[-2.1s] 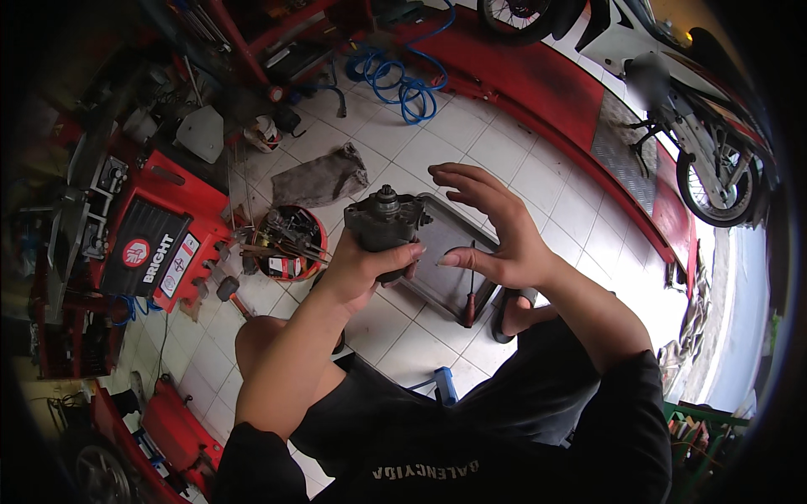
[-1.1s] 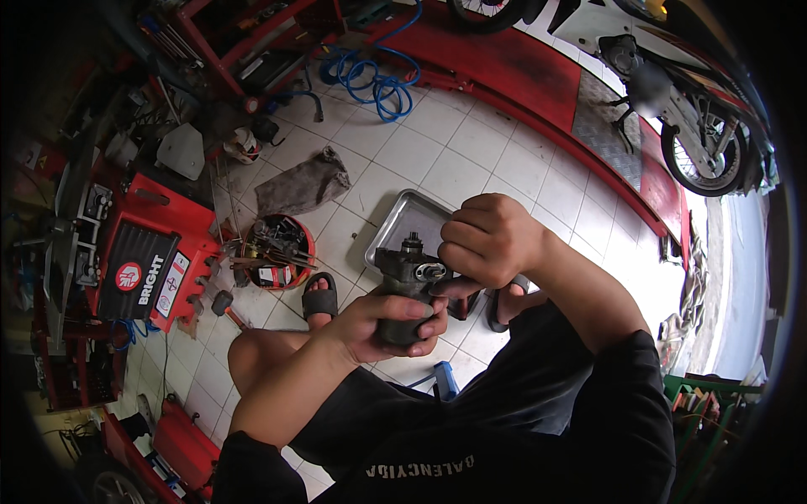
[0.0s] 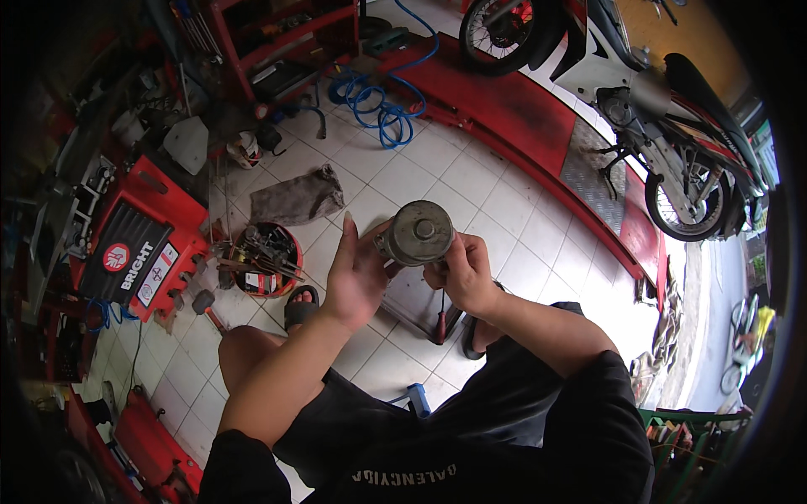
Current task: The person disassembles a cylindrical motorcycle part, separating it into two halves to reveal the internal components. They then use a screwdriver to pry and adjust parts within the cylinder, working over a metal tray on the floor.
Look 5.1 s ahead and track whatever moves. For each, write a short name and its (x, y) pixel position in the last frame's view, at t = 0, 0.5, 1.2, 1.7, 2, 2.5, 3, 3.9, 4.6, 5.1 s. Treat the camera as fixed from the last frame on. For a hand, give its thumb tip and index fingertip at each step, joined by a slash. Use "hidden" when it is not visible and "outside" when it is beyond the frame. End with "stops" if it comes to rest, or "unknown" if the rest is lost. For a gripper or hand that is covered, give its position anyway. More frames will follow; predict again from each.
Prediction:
cylindrical metal starter motor: (420, 234) (371, 217) (305, 270) (255, 248) (252, 241) (294, 238) (352, 278) (366, 286) (365, 284) (376, 289)
left hand: (338, 218)/(405, 215) (298, 196)/(383, 187) (239, 224)/(318, 232) (245, 220)/(274, 216) (244, 213)/(275, 210) (251, 205)/(313, 209) (293, 215)/(369, 237) (328, 226)/(381, 257) (338, 229)/(393, 260) (346, 232)/(398, 260)
right hand: (448, 229)/(432, 261) (400, 226)/(388, 263) (410, 226)/(417, 244) (421, 297)/(419, 295) (393, 291)/(391, 289) (389, 259)/(390, 253) (404, 277)/(400, 260) (408, 287)/(403, 270) (407, 302)/(407, 276) (411, 300)/(415, 277)

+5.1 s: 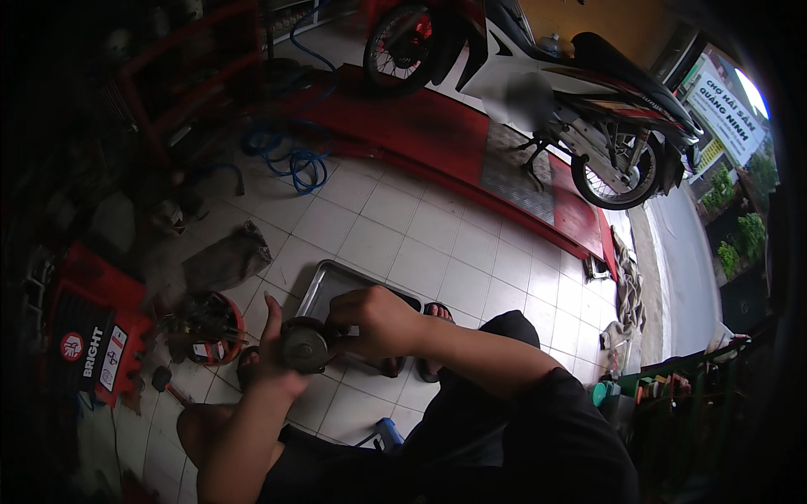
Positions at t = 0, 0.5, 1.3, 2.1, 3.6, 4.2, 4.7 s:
left hand: (263, 296)/(320, 312) (268, 292)/(327, 310) (266, 293)/(318, 317) (269, 293)/(320, 319) (289, 306)/(319, 320) (295, 310)/(319, 320) (296, 311)/(320, 321)
right hand: (336, 351)/(334, 329) (340, 353)/(337, 332) (344, 352)/(346, 335) stops

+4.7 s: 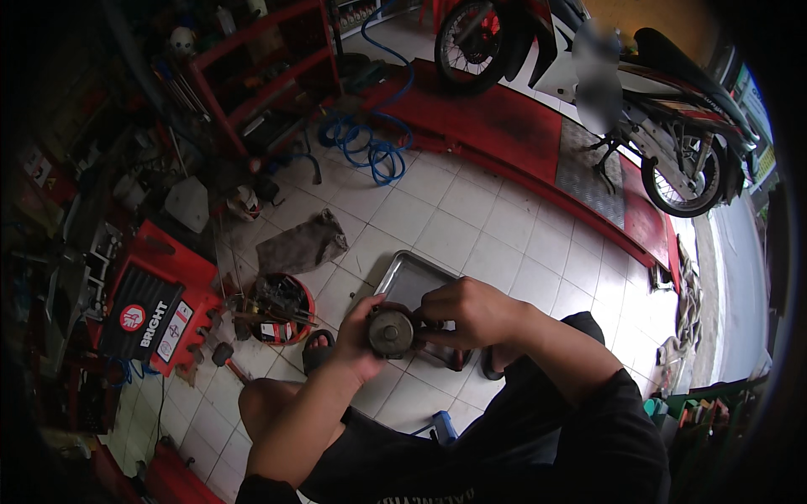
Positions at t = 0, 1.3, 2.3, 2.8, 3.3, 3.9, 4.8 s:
cylindrical metal starter motor: (391, 330) (382, 330) (370, 324) (355, 325) (339, 295) (365, 306) (386, 313)
red-handled screwdriver: (456, 358) (456, 358) (456, 358) (454, 334) (428, 205) (474, 235) (476, 249)
left hand: (377, 294)/(400, 306) (373, 291)/(398, 300) (362, 286)/(391, 302) (338, 284)/(370, 299) (322, 265)/(351, 273) (337, 282)/(372, 287) (364, 284)/(397, 293)
right hand: (429, 340)/(426, 321) (426, 337)/(414, 315) (431, 288)/(426, 280) (459, 342)/(460, 340) (444, 218)/(441, 212) (462, 258)/(456, 246) (440, 290)/(452, 268)

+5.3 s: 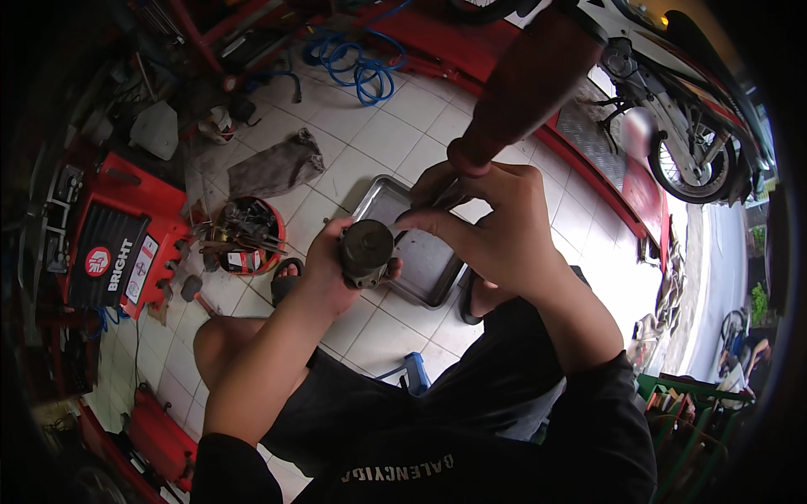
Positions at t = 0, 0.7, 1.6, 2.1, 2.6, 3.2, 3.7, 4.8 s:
cylindrical metal starter motor: (367, 251) (372, 252) (376, 257) (375, 257) (372, 256) (368, 251) (328, 235) (209, 223)
red-handled screwdriver: (473, 154) (480, 165) (477, 195) (457, 188) (466, 198) (459, 204) (615, 184) (374, 231)
left hand: (347, 219)/(381, 230) (352, 218)/(390, 231) (357, 220)/(395, 234) (357, 218)/(396, 236) (352, 220)/(391, 232) (342, 215)/(370, 221) (300, 204)/(337, 216) (193, 207)/(217, 191)
right hand: (426, 225)/(415, 179) (428, 234)/(418, 164) (421, 243)/(423, 193) (428, 233)/(405, 210) (430, 233)/(418, 225) (426, 231)/(422, 227) (559, 194)/(543, 114) (381, 242)/(388, 241)

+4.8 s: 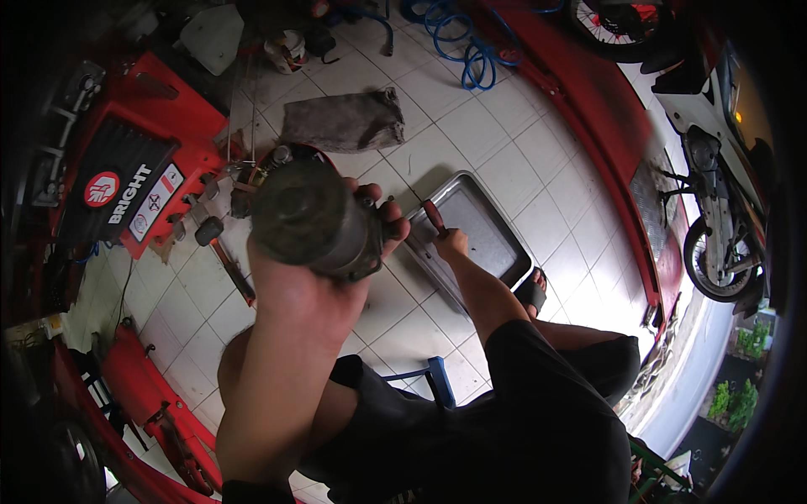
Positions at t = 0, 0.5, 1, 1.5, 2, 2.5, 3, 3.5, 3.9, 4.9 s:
cylindrical metal starter motor: (315, 220) (432, 219) (509, 273) (517, 269) (506, 273) (459, 246) (437, 237) (487, 241) (491, 252) (469, 234)
red-handled screwdriver: (443, 231) (563, 250) (536, 345) (539, 327) (520, 331) (491, 315) (466, 318) (513, 314) (516, 308) (632, 219)
left hand: (286, 184)/(342, 175) (374, 195)/(420, 175) (456, 231)/(511, 228) (466, 228)/(517, 226) (459, 236)/(503, 227) (428, 214)/(479, 220) (414, 207)/(462, 213) (456, 217)/(501, 223) (452, 231)/(496, 233) (429, 211)/(472, 198)
right hand: (434, 236)/(440, 235) (511, 264)/(515, 247) (514, 325)/(530, 305) (513, 304)/(527, 284) (511, 314)/(523, 294) (502, 313)/(513, 291) (489, 315)/(505, 284) (513, 314)/(524, 290) (505, 315)/(514, 287) (576, 248)/(558, 220)

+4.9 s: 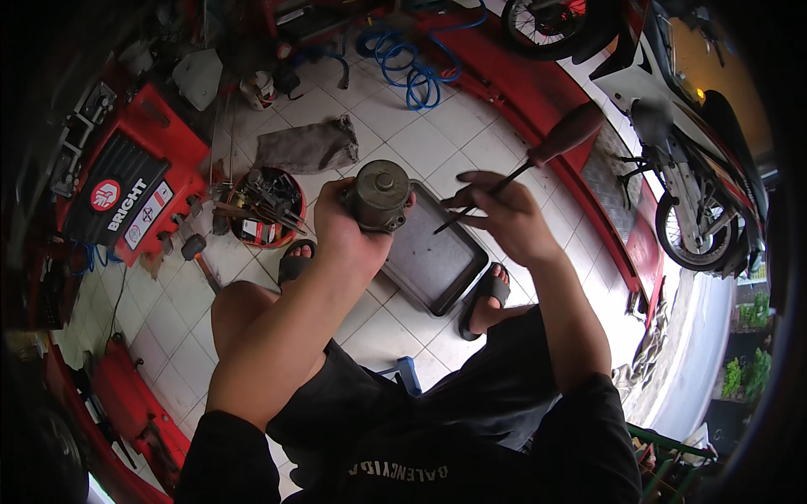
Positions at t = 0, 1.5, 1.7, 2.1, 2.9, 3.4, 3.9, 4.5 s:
cylindrical metal starter motor: (380, 195) (412, 221) (413, 225) (415, 225) (419, 231) stops
red-handled screwdriver: (530, 163) (567, 203) (558, 206) (550, 220) (549, 235) (543, 231) (550, 244) (540, 229)
left hand: (347, 180)/(377, 166) (377, 199)/(397, 194) (378, 203)/(399, 198) (382, 204)/(402, 200) (388, 209)/(411, 206) (390, 209)/(408, 206) (386, 209)/(412, 207) (393, 212)/(412, 211)
right hand: (477, 196)/(461, 180) (474, 232)/(471, 224) (463, 243)/(469, 225) (478, 242)/(472, 221) (482, 253)/(482, 200) (494, 251)/(484, 234) (479, 266)/(479, 211) (485, 252)/(480, 225)

